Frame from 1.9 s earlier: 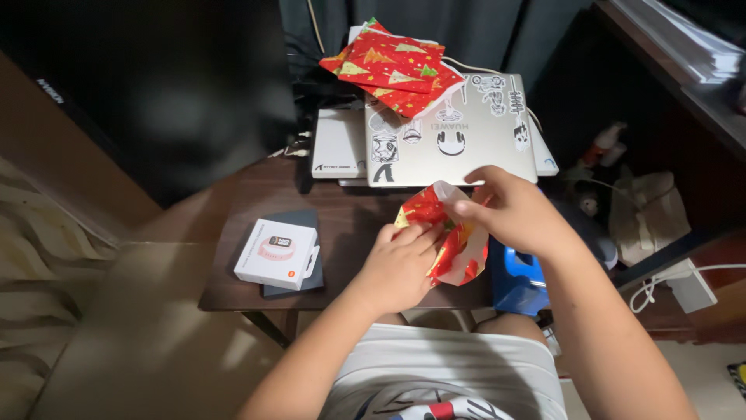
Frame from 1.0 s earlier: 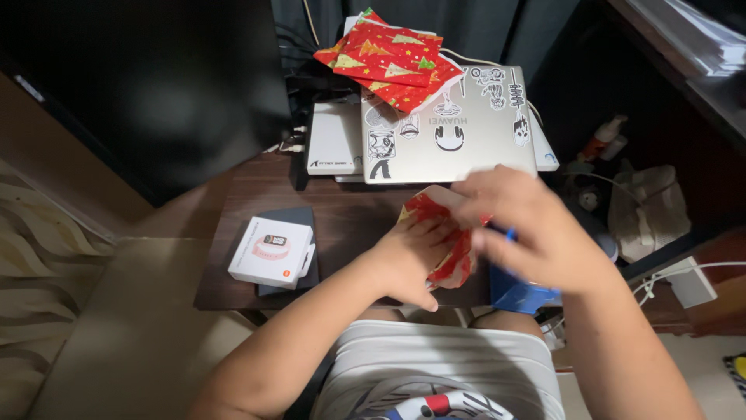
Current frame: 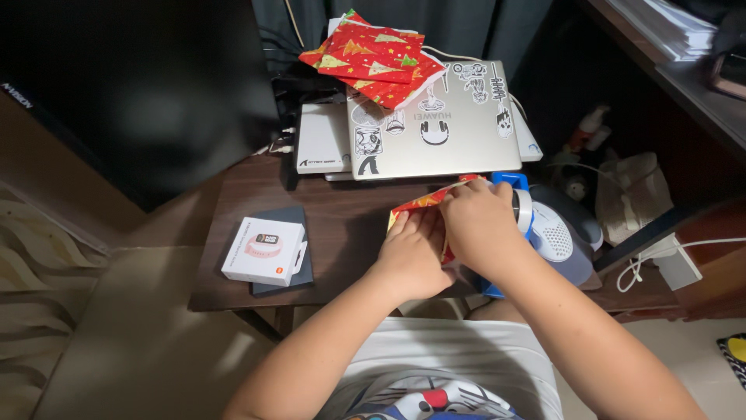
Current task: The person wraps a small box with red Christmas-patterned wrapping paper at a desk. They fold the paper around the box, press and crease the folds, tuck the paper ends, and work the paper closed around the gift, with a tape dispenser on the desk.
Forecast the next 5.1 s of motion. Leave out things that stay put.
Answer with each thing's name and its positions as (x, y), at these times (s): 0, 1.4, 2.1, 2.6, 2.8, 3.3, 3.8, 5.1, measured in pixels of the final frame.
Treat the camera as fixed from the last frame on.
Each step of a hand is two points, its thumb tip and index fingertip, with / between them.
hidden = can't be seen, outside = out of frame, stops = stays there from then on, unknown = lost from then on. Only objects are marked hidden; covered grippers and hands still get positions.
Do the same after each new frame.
small box in red Christmas wrapping paper: (429, 224) (440, 227) (441, 236) (442, 230) (428, 226) (432, 236) stops
left hand: (452, 272)/(439, 211) (444, 241)/(437, 215) (458, 235)/(453, 211) (440, 228)/(451, 213) (433, 268)/(450, 226) (436, 264)/(445, 259) (401, 229)/(401, 202) (409, 304)/(406, 250)
right hand: (461, 223)/(456, 213) (480, 239)/(514, 199) (491, 209)/(485, 213) (464, 244)/(476, 208) (422, 263)/(455, 215) (424, 280)/(425, 240) (419, 282)/(429, 227) (439, 277)/(459, 228)

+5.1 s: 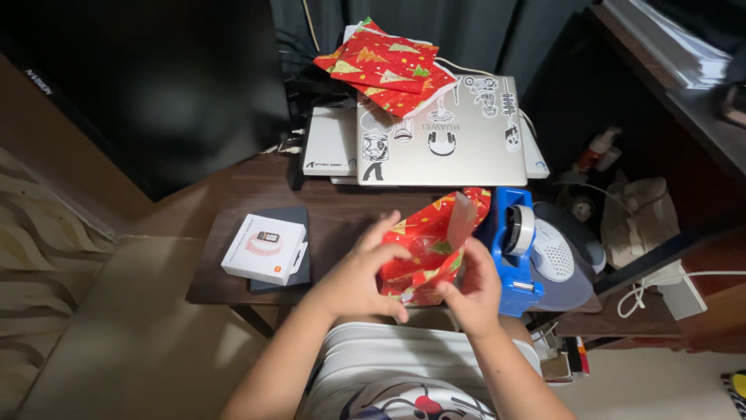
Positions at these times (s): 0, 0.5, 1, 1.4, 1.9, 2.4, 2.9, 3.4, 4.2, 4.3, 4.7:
small box in red Christmas wrapping paper: (429, 251) (419, 261) (413, 267) (409, 272) (409, 272) (414, 265) (413, 264) (416, 258) (408, 248) stops
left hand: (404, 313)/(405, 259) (409, 311)/(422, 274) (410, 241)/(413, 215) (414, 221)/(427, 219) (402, 221)/(412, 213) (372, 239)/(368, 232) (368, 260)/(371, 239) (400, 273)/(355, 232) (396, 259)/(371, 229) (395, 261)/(371, 228) (400, 264)/(374, 230)
right hand: (437, 288)/(460, 240) (434, 285)/(437, 251) (438, 289)/(439, 260) (428, 312)/(425, 273) (434, 303)/(429, 259) (475, 287)/(494, 238) (454, 232)/(487, 211) (437, 257)/(462, 240) (435, 233)/(452, 210) (439, 226)/(459, 204) (462, 219)/(506, 194)

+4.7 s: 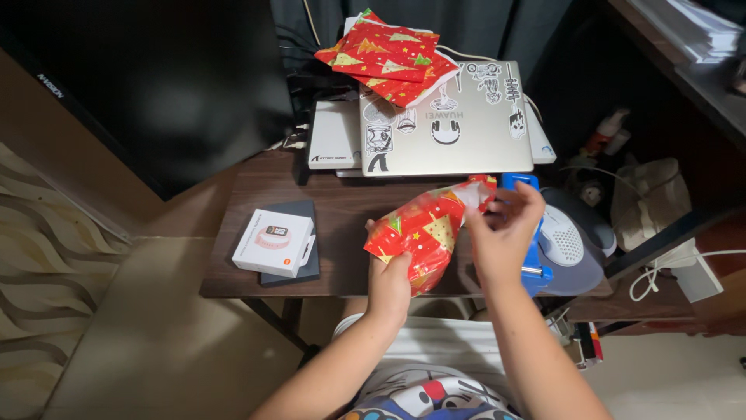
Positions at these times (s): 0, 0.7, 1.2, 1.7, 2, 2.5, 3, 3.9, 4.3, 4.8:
small box in red Christmas wrapping paper: (420, 238) (424, 224) (425, 222) (424, 223) (418, 219) (410, 216) (417, 217) (429, 231) (417, 242) (421, 245)
left hand: (407, 255)/(381, 222) (454, 277)/(428, 214) (457, 281)/(431, 209) (436, 275)/(422, 206) (438, 277)/(419, 208) (438, 280)/(424, 210) (440, 281)/(420, 203) (440, 248)/(432, 197) (396, 220)/(425, 197) (402, 240)/(421, 201)
right hand: (468, 207)/(511, 181) (441, 218)/(456, 209) (454, 213)/(454, 203) (442, 248)/(421, 214) (442, 260)/(420, 211) (432, 262)/(420, 210) (461, 244)/(424, 199) (443, 217)/(443, 202) (447, 217)/(445, 200) (427, 213)/(464, 167)

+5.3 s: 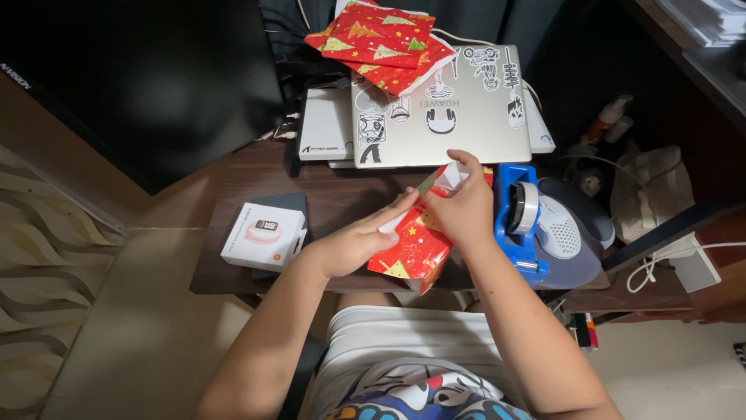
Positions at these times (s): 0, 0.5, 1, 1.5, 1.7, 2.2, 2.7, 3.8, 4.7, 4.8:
small box in red Christmas wrapping paper: (416, 238) (413, 228) (420, 233) (428, 234) (424, 236) (407, 246) (407, 246) (409, 246) (404, 236) (401, 235)
left hand: (393, 238)/(413, 196) (391, 229)/(414, 189) (402, 232)/(427, 208) (408, 261)/(427, 237) (407, 270)/(417, 258) (409, 290)/(409, 266) (402, 311)/(404, 281) (389, 245)/(394, 235) (382, 231)/(391, 227) (380, 231)/(389, 226)
right hand: (425, 195)/(454, 154) (412, 256)/(410, 233) (409, 251)/(410, 236) (446, 249)/(445, 234) (413, 256)/(400, 215) (391, 262)/(378, 230) (394, 275)/(375, 251) (461, 231)/(423, 218) (438, 238)/(451, 216) (439, 233)/(444, 219)

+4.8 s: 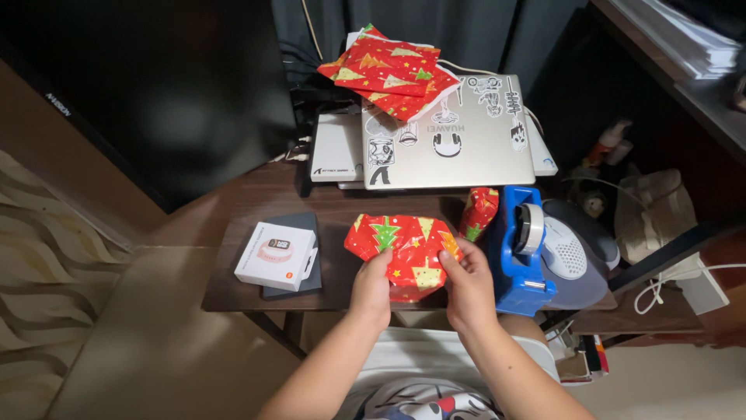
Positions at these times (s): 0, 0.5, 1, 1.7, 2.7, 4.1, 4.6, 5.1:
small box in red Christmas wrapping paper: (408, 255) (410, 254) (426, 228) (404, 252) (403, 259) (408, 249) stops
left hand: (387, 251)/(395, 247) (397, 252)/(371, 228) (376, 264)/(334, 229) (402, 284)/(402, 274) (386, 269)/(376, 261) (404, 263)/(412, 246) (411, 262)/(419, 246) (404, 268)/(413, 250)
right hand: (445, 253)/(450, 240) (450, 260)/(451, 240) (450, 279)/(440, 265) (429, 282)/(429, 261) (417, 264)/(434, 257) (539, 250)/(541, 261) (565, 276)/(563, 279) (559, 293)/(558, 290)

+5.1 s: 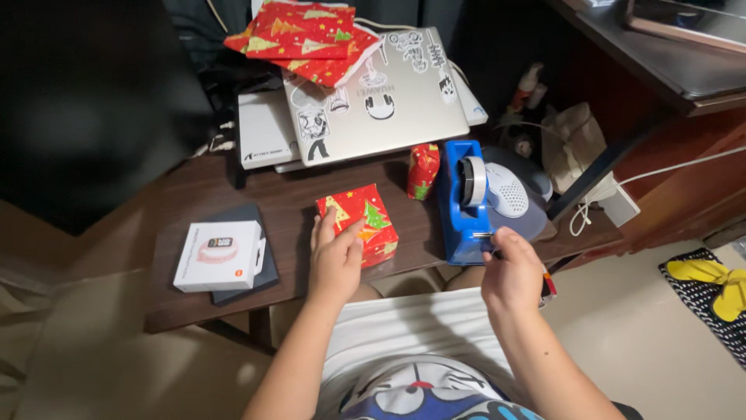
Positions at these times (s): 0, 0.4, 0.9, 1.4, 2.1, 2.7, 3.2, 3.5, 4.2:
small box in red Christmas wrapping paper: (359, 225) (356, 224) (360, 220) (363, 222) (364, 230) (363, 226) (364, 221) (369, 216) (329, 239)
piece of clear tape: (484, 233) (479, 239) (462, 254) (377, 213) (357, 222) hidden hidden hidden hidden
left hand: (357, 242)/(362, 222) (355, 241)/(360, 220) (363, 237)/(365, 216) (358, 238)/(358, 211) (355, 245)/(320, 200) (358, 242)/(357, 220) (362, 237)/(365, 213) (378, 255)/(361, 211) (333, 272)/(268, 249)
right hand: (502, 234)/(501, 231) (483, 247)/(478, 253) (463, 254)/(460, 264) (390, 217)/(388, 217) (367, 226)/(355, 203) (368, 224)/(368, 193) (369, 212)/(382, 191) (379, 210)/(387, 186) (349, 264)/(328, 205)

